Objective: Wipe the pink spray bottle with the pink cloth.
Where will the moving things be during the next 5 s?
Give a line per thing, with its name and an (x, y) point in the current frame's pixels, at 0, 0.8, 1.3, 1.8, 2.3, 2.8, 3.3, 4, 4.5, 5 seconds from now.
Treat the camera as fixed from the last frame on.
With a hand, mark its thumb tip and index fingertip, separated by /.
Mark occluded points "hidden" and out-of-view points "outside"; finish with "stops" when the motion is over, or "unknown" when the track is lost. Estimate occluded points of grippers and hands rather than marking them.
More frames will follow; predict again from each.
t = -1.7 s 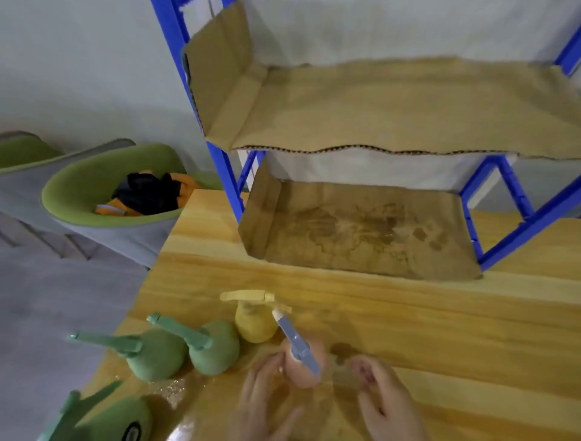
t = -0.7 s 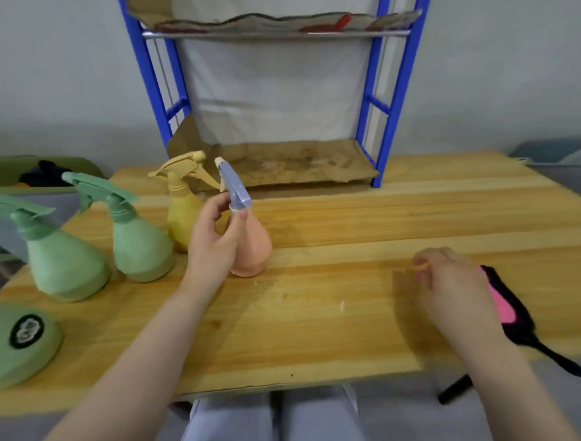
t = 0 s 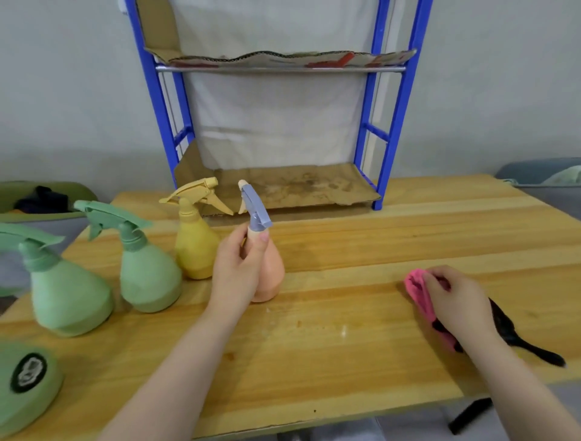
pink spray bottle: (265, 255) (261, 249) (258, 250) (253, 241) (246, 235) (257, 248) (255, 235) (256, 242) (261, 249) (246, 254)
pink cloth with black trim: (434, 305) (363, 297) (291, 246) (269, 252) (274, 249) (279, 258) (274, 259) (290, 260) (274, 277) (273, 271)
left hand: (263, 229)/(269, 228) (254, 228)/(259, 217) (253, 228)/(260, 218) (256, 228)/(262, 215) (236, 217)/(241, 199) (254, 224)/(262, 205) (270, 235)/(270, 211) (242, 219)/(244, 200) (262, 227)/(259, 220) (234, 219)/(237, 206)
right hand: (426, 270)/(423, 272) (352, 287)/(345, 274) (293, 221)/(282, 219) (261, 239)/(261, 204) (268, 239)/(263, 215) (266, 235)/(258, 211) (254, 247)/(256, 235) (281, 229)/(257, 233) (256, 245)/(251, 236) (257, 242)/(251, 220)

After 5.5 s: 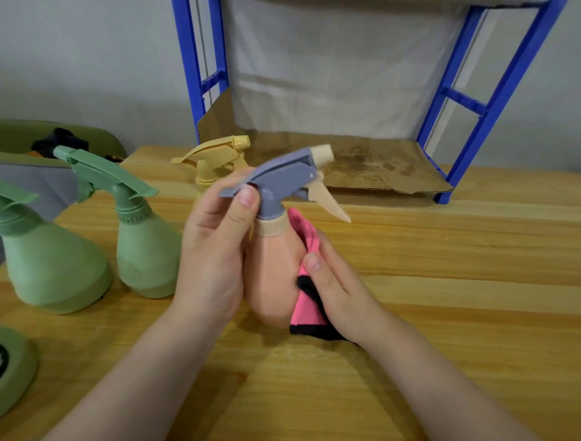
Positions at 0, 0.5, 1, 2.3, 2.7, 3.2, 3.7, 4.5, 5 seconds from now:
pink spray bottle: (273, 250) (297, 267) (307, 237) (296, 259) (305, 247) (302, 244) (262, 220) (298, 263) (292, 253)
pink cloth with black trim: (310, 277) (311, 285) (305, 263) (309, 299) (318, 281) (308, 269) (319, 253) (321, 286) (310, 281)
left hand: (252, 190)/(263, 181) (296, 211)/(309, 198) (312, 232)/(309, 197) (307, 234)/(302, 211) (326, 249)/(299, 181) (320, 241)/(305, 209) (224, 183)/(228, 164) (314, 247)/(311, 217) (323, 253)/(320, 196)
right hand: (304, 241)/(289, 211) (292, 246)/(283, 223) (292, 242)/(288, 216) (270, 273)/(274, 242) (299, 241)/(290, 230) (289, 249)/(288, 225) (308, 241)/(308, 192) (291, 259)/(285, 224) (288, 252)/(288, 236)

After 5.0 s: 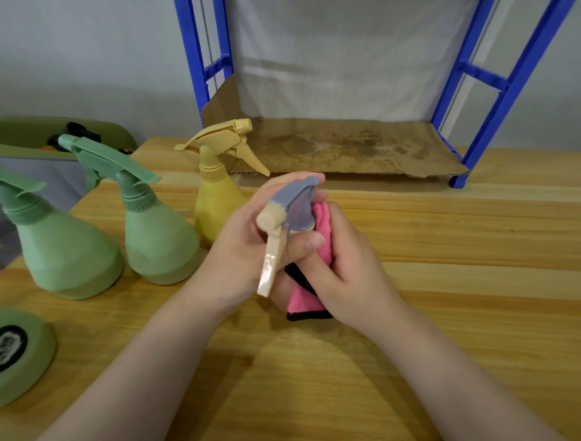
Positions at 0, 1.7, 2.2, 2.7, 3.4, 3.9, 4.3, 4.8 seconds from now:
pink spray bottle: (295, 236) (305, 228) (285, 221) (266, 215) (323, 219) (289, 224) (250, 197) (304, 229)
pink cloth with black trim: (314, 266) (325, 255) (323, 246) (323, 262) (335, 252) (314, 248) (312, 246) (324, 265)
left hand: (326, 236)/(323, 177) (300, 192)/(319, 182) unknown
right hand: (291, 236)/(292, 221) (304, 218)/(311, 200) (316, 218)/(313, 177) (318, 228)/(292, 195) (317, 210)/(325, 195) (315, 232)/(300, 190) (325, 213)/(314, 185) (334, 206)/(303, 201)

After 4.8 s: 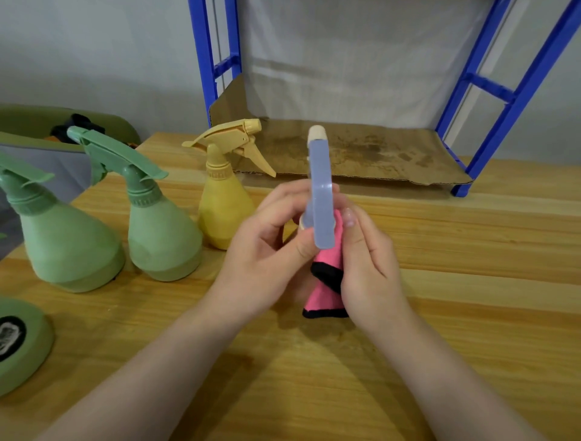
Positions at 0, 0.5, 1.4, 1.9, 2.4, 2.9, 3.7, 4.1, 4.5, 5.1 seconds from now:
pink spray bottle: (310, 232) (294, 224) (289, 243) (310, 234) (279, 228) (277, 228) (308, 254) (312, 246) (302, 263) (297, 256)
pink cloth with black trim: (329, 268) (318, 254) (320, 265) (322, 261) (311, 255) (353, 227) (363, 229) (360, 238) (346, 248) (343, 245)
left hand: (327, 223)/(338, 204) (309, 198)/(319, 173) (295, 204)/(288, 186) (318, 201)/(328, 191) (251, 170)/(276, 158) (245, 159)/(271, 150) (322, 212)/(334, 203) (320, 213)/(330, 205) (304, 201)/(320, 201) (292, 192)/(312, 189)
right hand: (341, 210)/(310, 204) (310, 231)/(308, 190) (317, 223)/(293, 195) (307, 224)/(308, 211) (312, 226)/(299, 195) (391, 183)/(353, 218) (371, 192)/(376, 185) (401, 180)/(360, 197) (361, 202)/(358, 207) (340, 200)/(338, 205)

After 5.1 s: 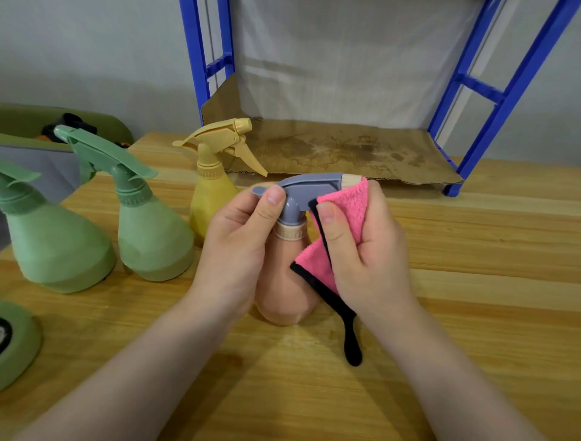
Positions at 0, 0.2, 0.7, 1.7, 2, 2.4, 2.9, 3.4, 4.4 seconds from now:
pink spray bottle: (287, 255) (283, 255) (285, 247) (302, 277) (309, 294) (292, 256) (289, 224) (312, 222) (311, 215)
pink cloth with black trim: (331, 244) (327, 256) (350, 261) (358, 238) (357, 236) (366, 224) (380, 206) (352, 226) (326, 241)
left hand: (281, 191)/(301, 188) (279, 191)/(301, 189) (266, 179)/(289, 177) (292, 228)/(318, 202) (309, 243)/(341, 230) (288, 211)/(310, 191) (314, 225)/(314, 191) (317, 223)/(307, 202) (307, 224)/(305, 203)
right hand: (328, 199)/(327, 204) (323, 198)/(311, 215) (336, 182)/(320, 220) (360, 202)/(351, 195) (350, 205)/(337, 209) (374, 182)/(357, 179) (419, 153)/(384, 185) (373, 174)/(350, 181) (321, 205)/(323, 211)

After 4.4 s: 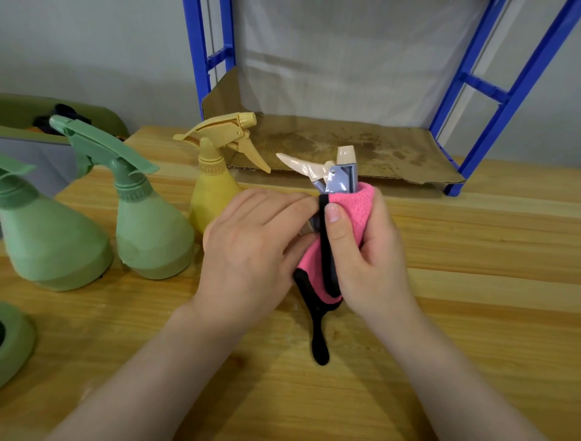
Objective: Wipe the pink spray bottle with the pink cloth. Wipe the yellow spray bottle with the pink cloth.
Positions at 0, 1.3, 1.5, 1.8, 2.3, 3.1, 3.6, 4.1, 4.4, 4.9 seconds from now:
pink spray bottle: (318, 214) (302, 211) (300, 207) (300, 215) (310, 227) (503, 228) (516, 232) (525, 232) stops
pink cloth with black trim: (334, 241) (350, 278) (345, 263) (339, 233) (361, 264) (559, 265) (563, 268) (470, 270) (369, 230) (313, 223)
left hand: (314, 223)/(311, 201) (306, 222)/(307, 191) (309, 219)/(306, 188) (316, 215)/(309, 179) (321, 219)/(313, 183) (339, 237)/(340, 205) (343, 247)/(347, 215) (300, 223)/(315, 192) (249, 194)/(244, 162) (243, 186)/(195, 144)
right hand: (329, 204)/(330, 210) (325, 211)/(332, 248) (323, 207)/(350, 246) (326, 202)/(346, 217) (347, 195)/(340, 205) (571, 191)/(559, 191) outside/(557, 207) (505, 199)/(471, 219) (375, 181)/(368, 190) (327, 208)/(322, 176)

